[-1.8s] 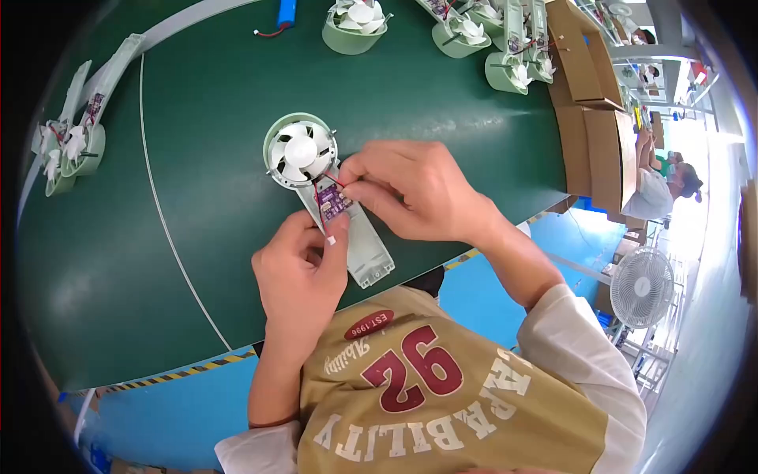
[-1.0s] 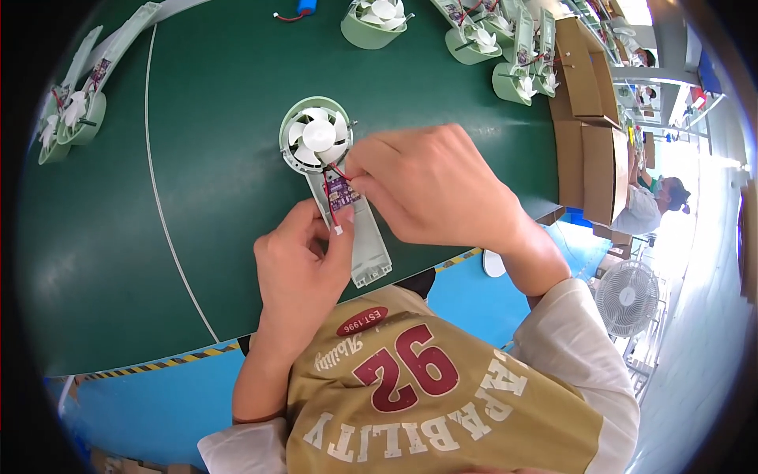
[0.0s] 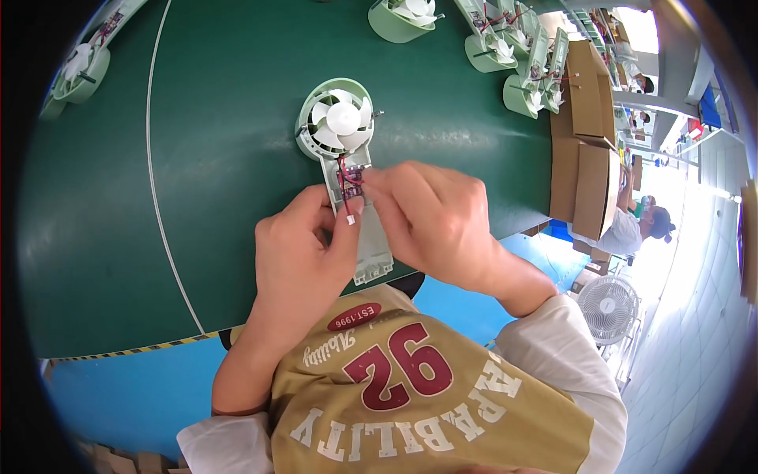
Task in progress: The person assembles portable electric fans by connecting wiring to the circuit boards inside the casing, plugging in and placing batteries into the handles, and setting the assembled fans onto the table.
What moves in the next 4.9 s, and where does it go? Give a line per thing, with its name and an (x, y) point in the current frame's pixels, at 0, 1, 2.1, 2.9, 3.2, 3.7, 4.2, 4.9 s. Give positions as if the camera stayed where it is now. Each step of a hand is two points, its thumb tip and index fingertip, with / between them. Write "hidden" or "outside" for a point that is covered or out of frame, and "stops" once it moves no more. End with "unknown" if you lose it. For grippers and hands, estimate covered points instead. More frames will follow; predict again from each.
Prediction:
left hand: (355, 207)/(347, 207) (355, 207)/(349, 206) (358, 210)/(351, 213) (355, 212)/(346, 218) (346, 239)/(325, 221) (332, 230)/(330, 222) (344, 228)/(314, 197) (337, 220)/(336, 209)
right hand: (379, 188)/(382, 183) (385, 180)/(379, 172) (395, 195)/(374, 181) (389, 224)/(372, 176) (424, 207)/(403, 186) (356, 226)/(345, 225) (356, 201)/(347, 204) (355, 179)/(343, 167)

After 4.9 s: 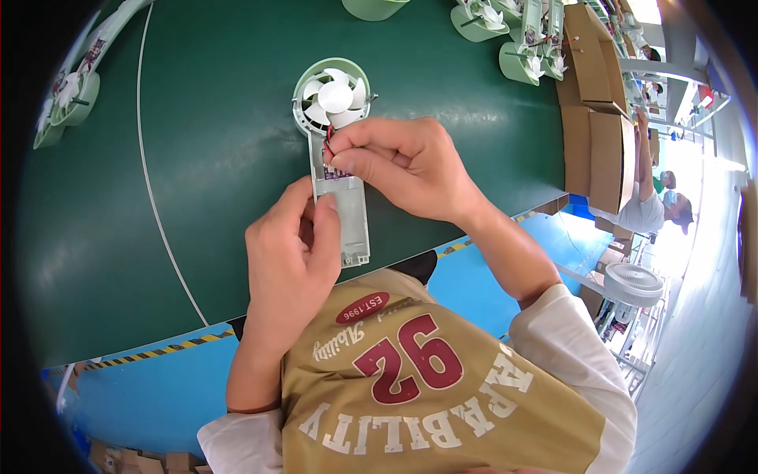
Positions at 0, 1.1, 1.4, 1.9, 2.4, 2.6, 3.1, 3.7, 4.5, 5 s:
pale green handheld fan casing: (335, 164) (338, 165) (338, 167) (340, 167) (342, 166) (341, 166) (326, 162) (311, 163) stops
left hand: (330, 203)/(329, 193) (328, 204)/(329, 193) (329, 204)/(328, 195) (333, 203)/(331, 197) (335, 205)/(331, 196) (333, 206)/(330, 197) (330, 206)/(324, 196) (270, 229)/(274, 213) (274, 223)/(279, 213) (266, 227)/(269, 215)
right hand: (343, 160)/(331, 149) (348, 164)/(339, 155) (349, 170)/(342, 161) (351, 165)/(344, 158) (351, 167)/(347, 164) (351, 180)/(346, 172) (447, 128)/(443, 106) (580, 57)/(580, 54) (580, 79)/(575, 68) (572, 62)/(569, 50)

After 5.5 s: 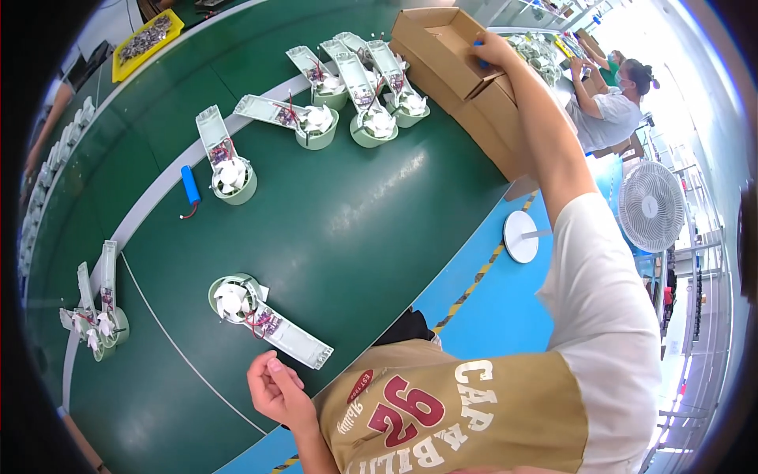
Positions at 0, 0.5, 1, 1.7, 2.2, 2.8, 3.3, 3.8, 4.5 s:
pale green handheld fan casing: (264, 320) (264, 320) (264, 320) (264, 320) (264, 320) (272, 309) (283, 316) stops
blue battery with wire: (478, 45) (372, 341) (374, 343) (355, 336) (354, 337) (304, 280) (314, 283) (313, 289) hidden
left hand: (268, 361)/(270, 352) (320, 372)/(312, 358) (331, 366)/(320, 355) (321, 362)/(316, 360) (325, 363)/(315, 359) (305, 328)/(298, 328) (305, 327)/(306, 329) (306, 327)/(309, 334) (307, 326)/(310, 336)
right hand: (471, 45)/(477, 40) (344, 329)/(357, 354) (356, 351)/(358, 360) (337, 357)/(332, 354) (337, 359)/(327, 356) (292, 303)/(286, 302) (301, 302)/(293, 301) (304, 306)/(294, 306) (332, 318)/(299, 315)

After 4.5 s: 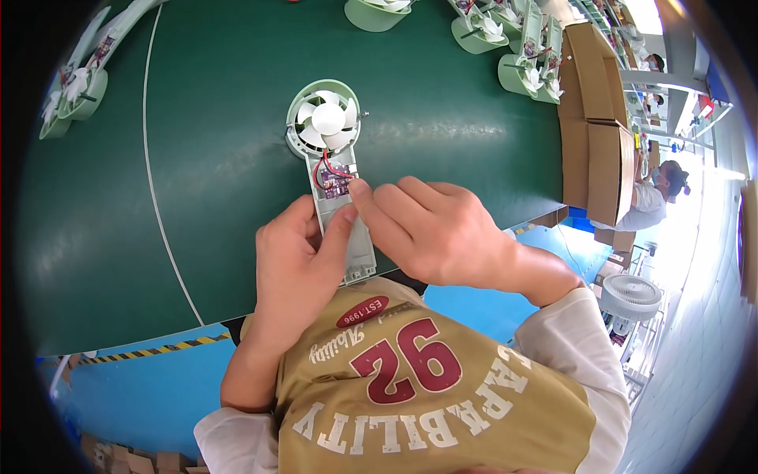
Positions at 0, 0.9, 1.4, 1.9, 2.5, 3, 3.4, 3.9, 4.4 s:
blue battery with wire: hidden hidden hidden (402, 190) (385, 202) (389, 202) hidden hidden hidden
right hand: (390, 216)/(364, 189) (378, 200)/(360, 176) (384, 189)/(371, 175) (379, 182)/(370, 175) (379, 198)/(372, 187) (385, 195)/(379, 186) (385, 201)/(378, 191) (385, 202)/(371, 189) (380, 211)/(365, 182)

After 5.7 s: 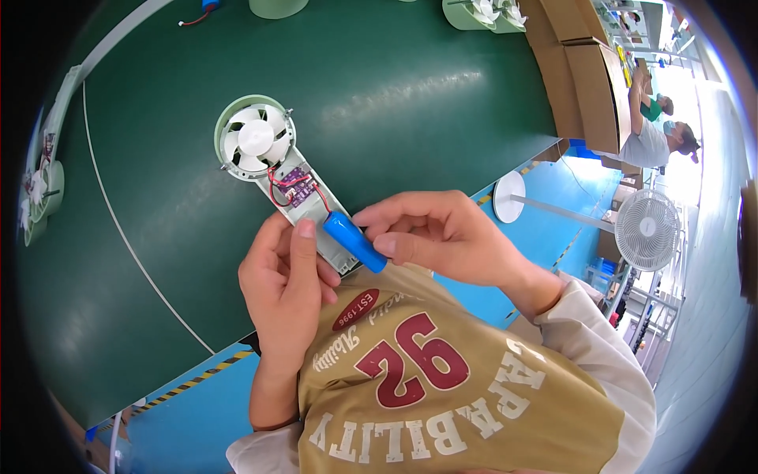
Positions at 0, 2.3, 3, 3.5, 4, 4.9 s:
pale green handheld fan casing: (293, 185) (272, 180) (291, 176) (285, 172) (282, 168) (275, 172)
blue battery with wire: (354, 242) (321, 209) (333, 204) (351, 223) (339, 216) (318, 203)
left hand: (305, 221)/(317, 212) (305, 221)/(318, 209) (302, 226)/(301, 222) (268, 204)/(259, 182) (266, 211)/(270, 185) (219, 192)/(198, 166)
right hand: (381, 251)/(357, 225) (346, 231)/(347, 208) (349, 233)/(349, 202) (299, 208)/(290, 195) (307, 192)/(296, 185) (301, 177)/(292, 148)

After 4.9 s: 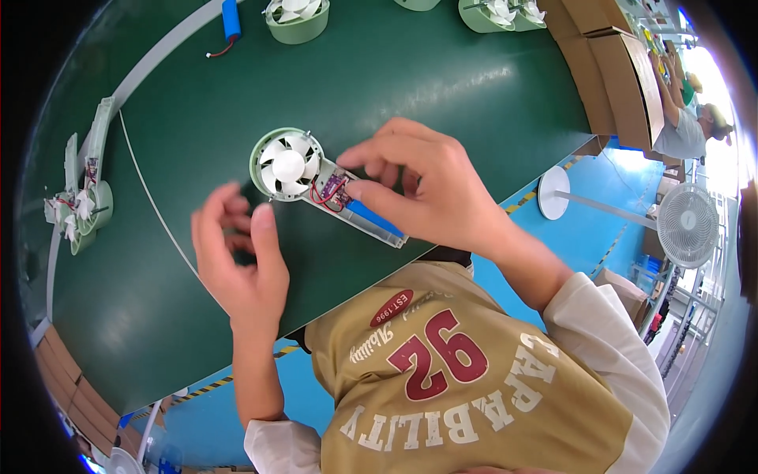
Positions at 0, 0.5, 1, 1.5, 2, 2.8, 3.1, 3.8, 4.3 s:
pale green handheld fan casing: (330, 190) (357, 188) (356, 206) (355, 206) (176, 98) (132, 28) (119, 33) stops
blue battery with wire: (372, 217) (388, 229) (403, 240) (382, 218) (217, 110) (146, 30) (131, 29) stops
pale green handheld fan casing: (295, 17) (295, 17) (295, 17) (295, 17) (295, 17) outside (290, 6) (337, 201) (330, 193)
left hand: (277, 208)/(255, 185) (328, 178)/(283, 155) (358, 207)/(295, 143) (346, 198)/(295, 138) (155, 79)/(148, 63) (129, 17)/(104, 34) (316, 13)/outside (299, 191)/(340, 162) (284, 251)/(241, 199)
right hand: (355, 195)/(344, 168) (355, 200)/(355, 160) (359, 229)/(324, 187) (365, 233)/(330, 184) (371, 199)/(354, 148) (312, 65)/outside (318, 113)/(316, 63) (646, 423)/(635, 433) (237, 24)/(214, 9)

